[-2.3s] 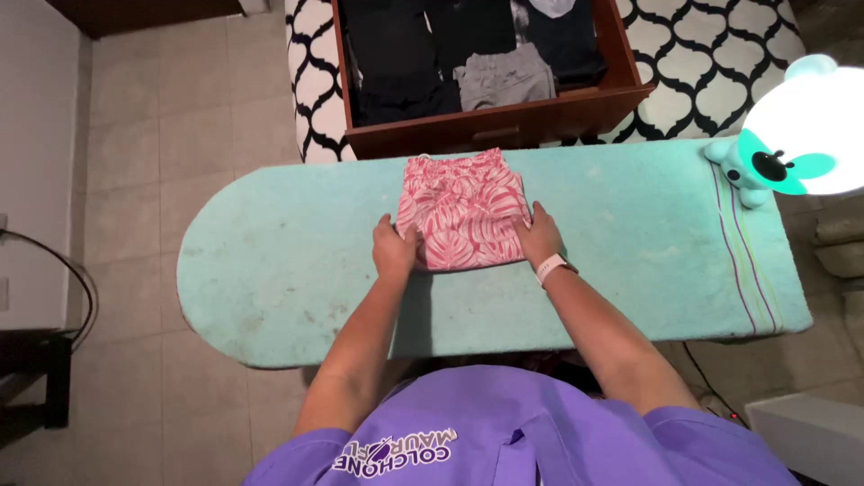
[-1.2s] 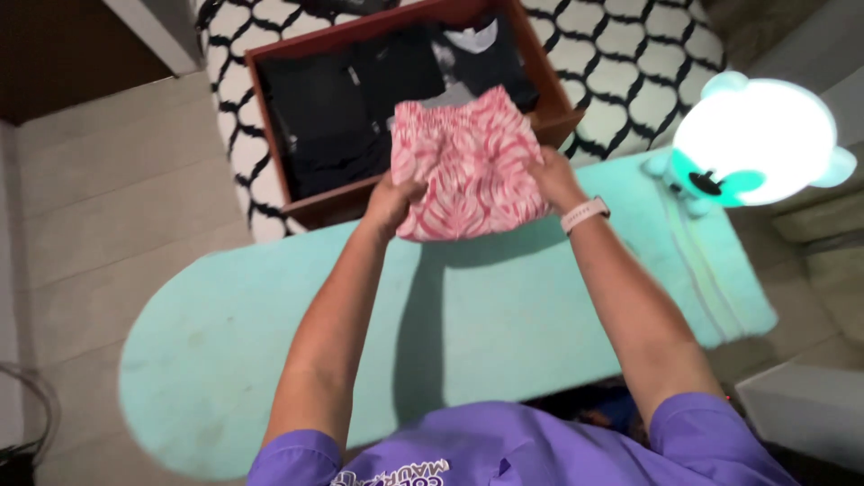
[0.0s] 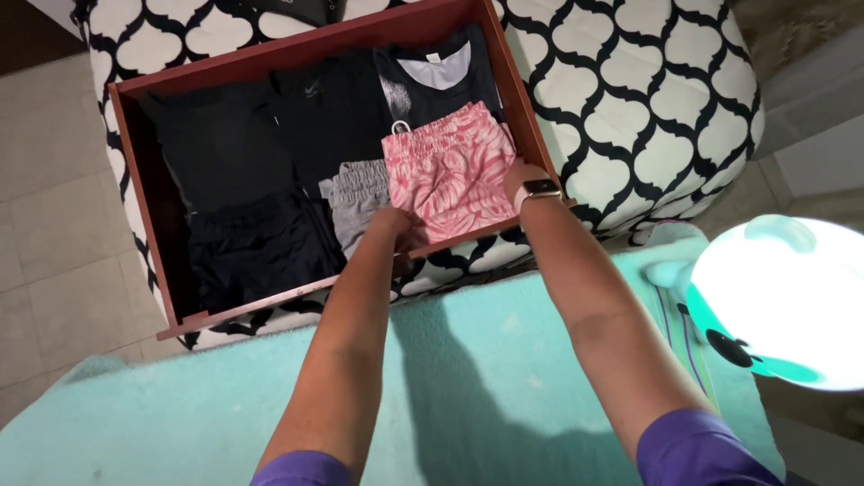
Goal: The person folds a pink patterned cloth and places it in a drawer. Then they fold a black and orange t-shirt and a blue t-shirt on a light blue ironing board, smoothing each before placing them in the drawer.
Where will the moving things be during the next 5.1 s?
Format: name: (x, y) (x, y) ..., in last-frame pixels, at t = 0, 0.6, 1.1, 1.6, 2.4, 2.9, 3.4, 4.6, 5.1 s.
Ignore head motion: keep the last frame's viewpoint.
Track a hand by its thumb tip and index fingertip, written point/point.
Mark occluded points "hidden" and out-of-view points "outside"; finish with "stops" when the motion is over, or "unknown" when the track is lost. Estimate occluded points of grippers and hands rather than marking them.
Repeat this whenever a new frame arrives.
left hand: (421, 235)/(424, 234) (423, 232)/(424, 168) (417, 212)/(419, 172) (410, 208)/(410, 178) (392, 393)/(408, 353) outside outside outside outside
right hand: (509, 172)/(522, 163) (477, 215)/(439, 157) (473, 209)/(437, 161) (426, 199)/(414, 173) (425, 392)/(415, 348) outside outside outside outside

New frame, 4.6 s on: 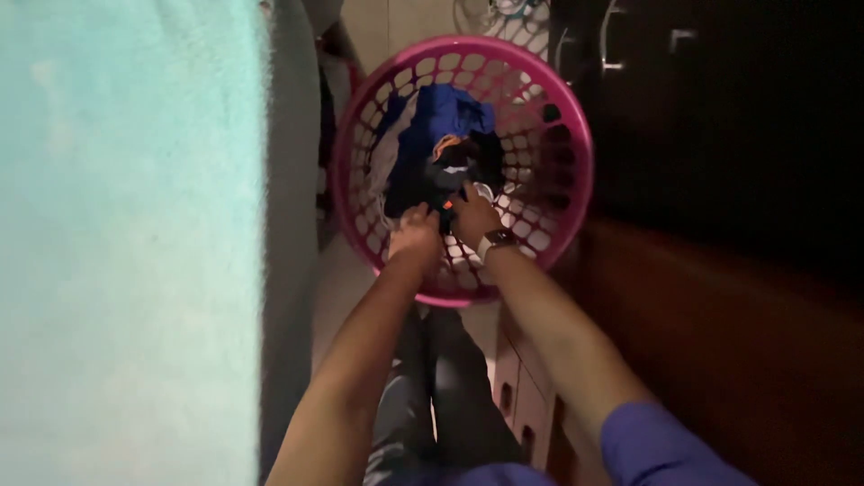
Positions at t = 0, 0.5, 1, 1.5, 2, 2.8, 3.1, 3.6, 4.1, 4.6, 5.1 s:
black and orange t-shirt: (448, 186) (443, 182) (456, 244) (407, 339) outside outside outside outside outside (42, 385) outside
left hand: (439, 238)/(437, 213) (437, 228)/(432, 204) (401, 183)/(423, 190) (391, 340)/(411, 334) outside/(78, 477) outside outside outside outside outside outside
right hand: (452, 217)/(447, 195) (451, 177)/(453, 174) (439, 324)/(432, 322) (384, 449)/(366, 430) outside outside (114, 431)/(36, 396) (63, 467)/(33, 449) outside (112, 418)/(23, 444) (107, 383)/(38, 370)

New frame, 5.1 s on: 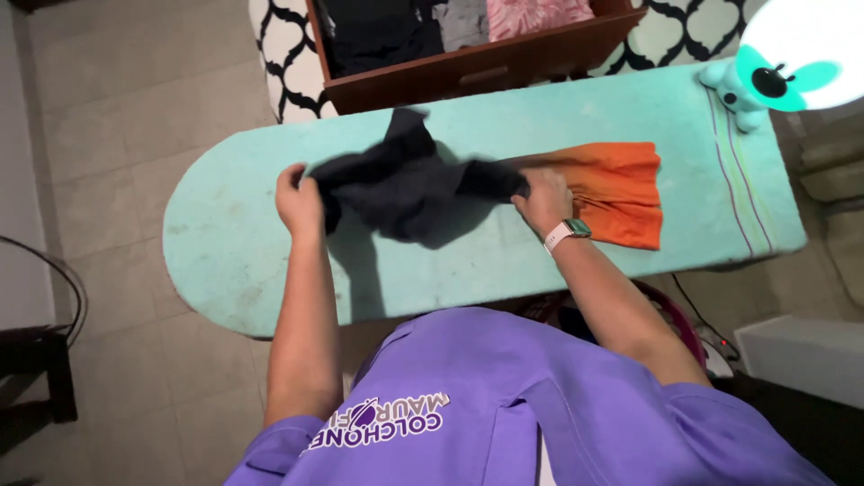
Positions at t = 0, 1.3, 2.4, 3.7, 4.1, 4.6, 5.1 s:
black and orange t-shirt: (486, 186) (478, 234) (472, 223) (471, 172) (475, 170) (473, 173) (471, 199)
left hand: (309, 183)/(302, 166) (363, 214)/(343, 185) (315, 149)/(315, 147) (358, 218)/(336, 196) (423, 222)/(417, 196) (400, 246)/(400, 248) (434, 325)/(407, 322)
right hand: (514, 200)/(522, 171) (506, 227)/(501, 198) (525, 205)/(534, 175) (535, 198)/(543, 183) (523, 208)/(525, 196) (571, 252)/(576, 236) (606, 264)/(610, 245)

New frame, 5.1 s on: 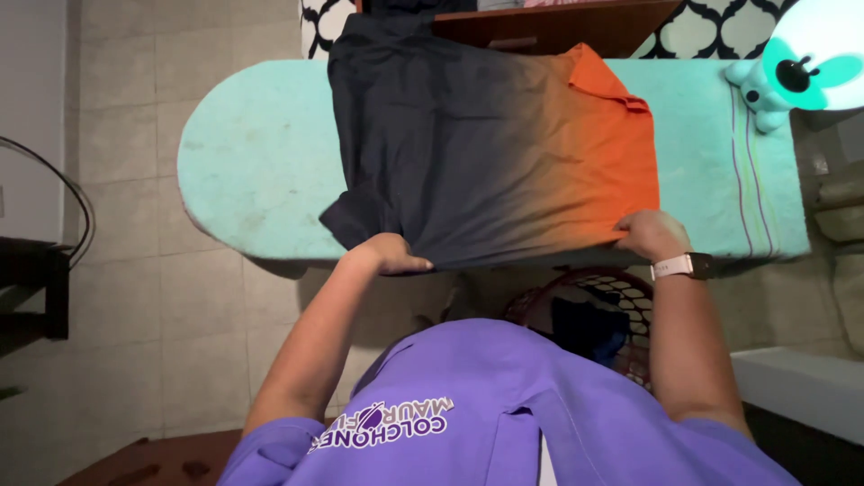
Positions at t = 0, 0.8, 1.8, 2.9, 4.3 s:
black and orange t-shirt: (486, 155) (494, 165) (489, 156) (466, 146) (484, 139)
left hand: (433, 267)/(406, 265) (415, 222)/(414, 200) (330, 187)/(326, 183) (382, 203)/(366, 173) (362, 51)/(353, 48)
right hand: (609, 242)/(616, 225) (414, 228)/(415, 192) (409, 275)/(398, 253) (444, 182)/(438, 144) (448, 190)/(440, 150)

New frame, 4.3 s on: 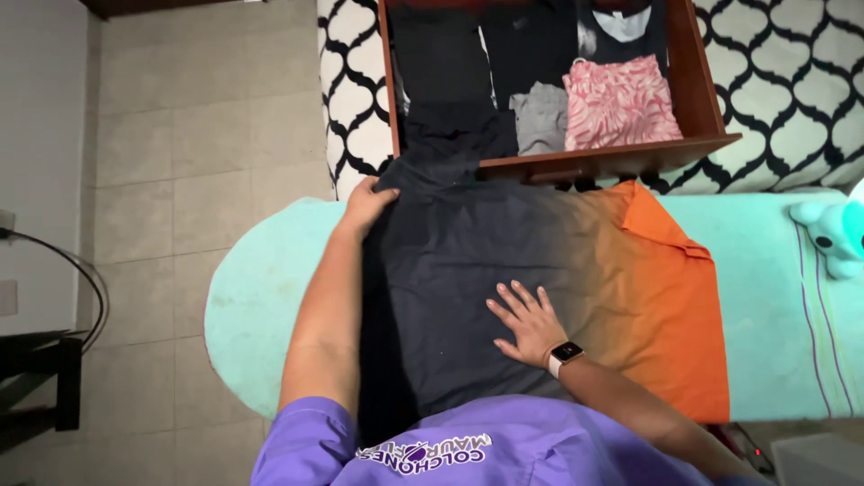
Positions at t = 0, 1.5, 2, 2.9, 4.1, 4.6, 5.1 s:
black and orange t-shirt: (533, 290) (523, 283) (514, 287) (525, 288) (522, 303) (528, 317) (531, 328)
left hand: (401, 194)/(390, 185) (480, 269)/(469, 236) (475, 264)/(466, 235) (435, 248)/(405, 226) (422, 423)/(419, 420) (362, 400)/(342, 404) (359, 408)/(360, 406)
right hand: (495, 343)/(486, 301) (515, 313)/(512, 290) (683, 236)/(693, 242) (701, 234)/(715, 240) (682, 421)/(691, 416) (704, 436)/(711, 441) (732, 449)/(728, 452)

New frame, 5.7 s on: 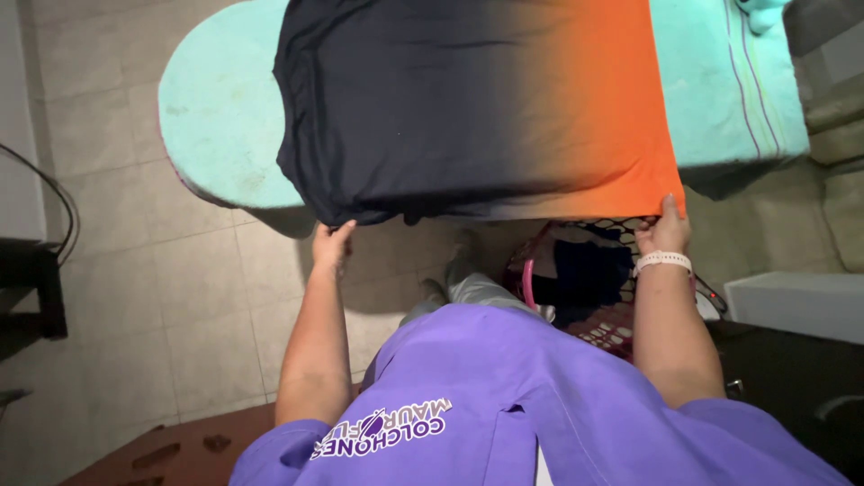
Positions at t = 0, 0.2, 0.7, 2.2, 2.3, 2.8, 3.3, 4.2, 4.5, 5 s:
black and orange t-shirt: (473, 105) (474, 108) (471, 112) (460, 70) (460, 72) (461, 67) (457, 68) (459, 60) (465, 66) (456, 57)
left hand: (355, 220)/(343, 221) (339, 216)/(332, 214) (357, 225)/(351, 220) (315, 90)/(319, 101) (327, 96)/(320, 106) (323, 79)/(324, 86) (318, 67)/(302, 65) (337, 117)/(333, 110) (364, 120)/(363, 115) (309, 26)/(322, 68)
right hand: (669, 189)/(674, 200) (670, 195)/(676, 203) (699, 178)/(700, 169) (639, 78)/(655, 72) (629, 85)/(649, 66) (544, 77)/(550, 74) (498, 79)/(505, 45) (386, 123)/(372, 81) (399, 83)/(395, 73) (396, 85)/(388, 72)

